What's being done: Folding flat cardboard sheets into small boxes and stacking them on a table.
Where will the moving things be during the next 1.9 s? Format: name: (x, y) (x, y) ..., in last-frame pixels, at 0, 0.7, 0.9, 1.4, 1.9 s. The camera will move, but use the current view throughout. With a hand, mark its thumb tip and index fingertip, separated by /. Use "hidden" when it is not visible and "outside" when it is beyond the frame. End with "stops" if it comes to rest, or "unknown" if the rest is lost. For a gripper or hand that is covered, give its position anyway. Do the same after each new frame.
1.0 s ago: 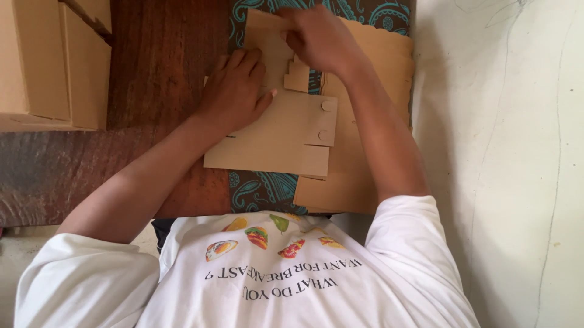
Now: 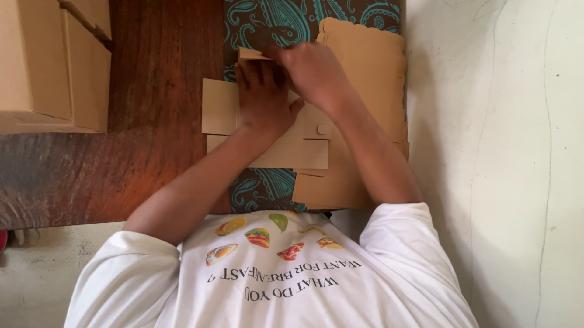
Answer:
left hand: (305, 99)/(279, 59) (283, 155)/(277, 148) (263, 95)/(264, 82) (266, 95)/(258, 56) (265, 92)/(255, 53)
right hand: (290, 68)/(275, 62) (289, 91)/(258, 71) (274, 99)/(257, 73) (266, 103)/(272, 65) (266, 107)/(282, 64)

